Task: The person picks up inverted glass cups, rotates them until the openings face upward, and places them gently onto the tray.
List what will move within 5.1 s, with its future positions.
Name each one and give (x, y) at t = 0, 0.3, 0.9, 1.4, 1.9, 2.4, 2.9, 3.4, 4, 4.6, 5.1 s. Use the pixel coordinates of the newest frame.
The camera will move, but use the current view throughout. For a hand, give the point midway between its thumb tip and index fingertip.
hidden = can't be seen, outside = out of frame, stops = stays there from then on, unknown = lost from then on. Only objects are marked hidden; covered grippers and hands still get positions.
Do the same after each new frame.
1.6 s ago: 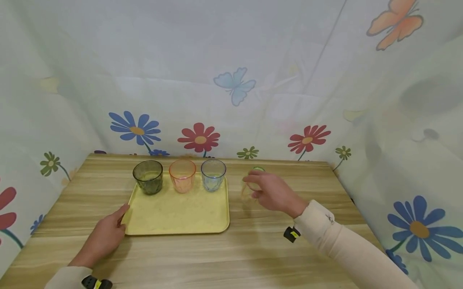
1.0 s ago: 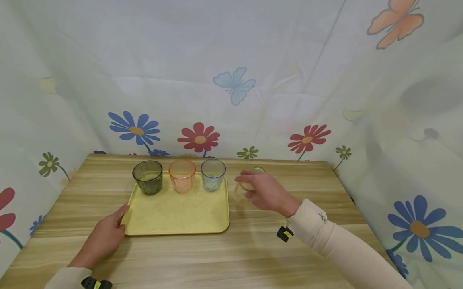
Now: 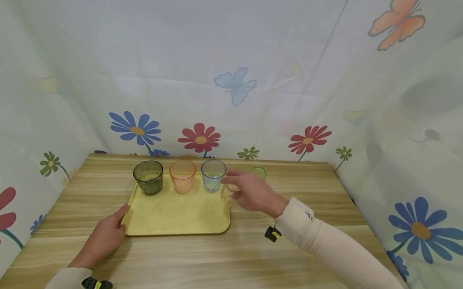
pale orange glass cup: (231, 190) (226, 191) (215, 192) (205, 193) (198, 194) (183, 196) (181, 196) (177, 193) (180, 188) (182, 183) (191, 180)
left hand: (125, 211) (125, 211) (125, 211) (129, 210) (150, 204) (172, 197) (178, 195) (175, 191) (175, 189) (177, 181) (185, 177)
right hand: (222, 186) (218, 188) (208, 189) (200, 190) (191, 190) (180, 190) (183, 187) (182, 187) (175, 197) (185, 182) (195, 174)

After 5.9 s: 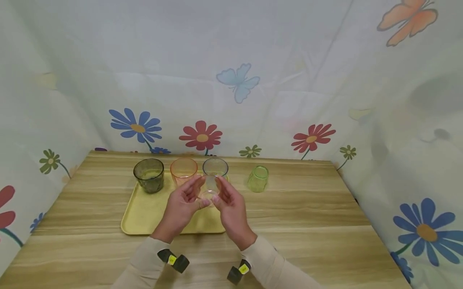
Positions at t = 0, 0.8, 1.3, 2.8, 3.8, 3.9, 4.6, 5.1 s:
pale orange glass cup: (208, 189) (213, 198) (215, 201) stops
left hand: (202, 186) (208, 193) (209, 195) (207, 202) (142, 216) (141, 217) (135, 217) (133, 218)
right hand: (211, 184) (218, 194) (218, 196) (220, 192) (236, 180) (238, 177) (248, 176) (249, 179)

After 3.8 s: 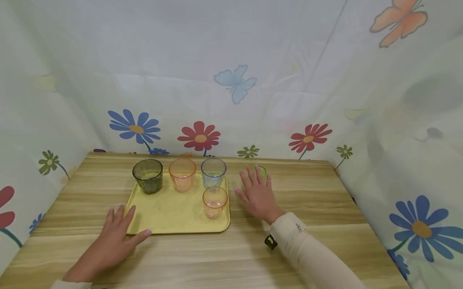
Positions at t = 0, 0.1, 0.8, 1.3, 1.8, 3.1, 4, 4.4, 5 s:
light green glass cup: (258, 176) (258, 176) (253, 181) (254, 182) (254, 185) (251, 180) (231, 178) (219, 179) (206, 180)
left hand: (141, 216) (140, 217) (134, 217) stops
right hand: (234, 179) (236, 177) (246, 176) (247, 178) (247, 181) (246, 174) (227, 173) (217, 173) (203, 175)

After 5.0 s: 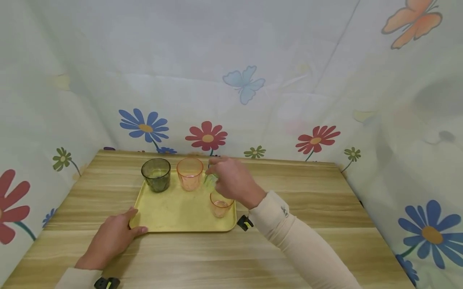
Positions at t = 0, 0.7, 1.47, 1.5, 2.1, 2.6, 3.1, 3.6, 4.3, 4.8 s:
light green glass cup: (215, 180) (204, 182) (191, 186) (191, 186) (186, 192) (184, 191) (177, 192) (174, 192) (178, 190) (180, 192)
left hand: (140, 216) (141, 216) (153, 209) (155, 208) (179, 194) (178, 190) (175, 188) (177, 188) (170, 183) (171, 184)
right hand: (211, 175) (201, 177) (190, 179) (190, 179) (185, 181) (187, 178) (186, 185) (180, 193) (180, 186) (182, 187)

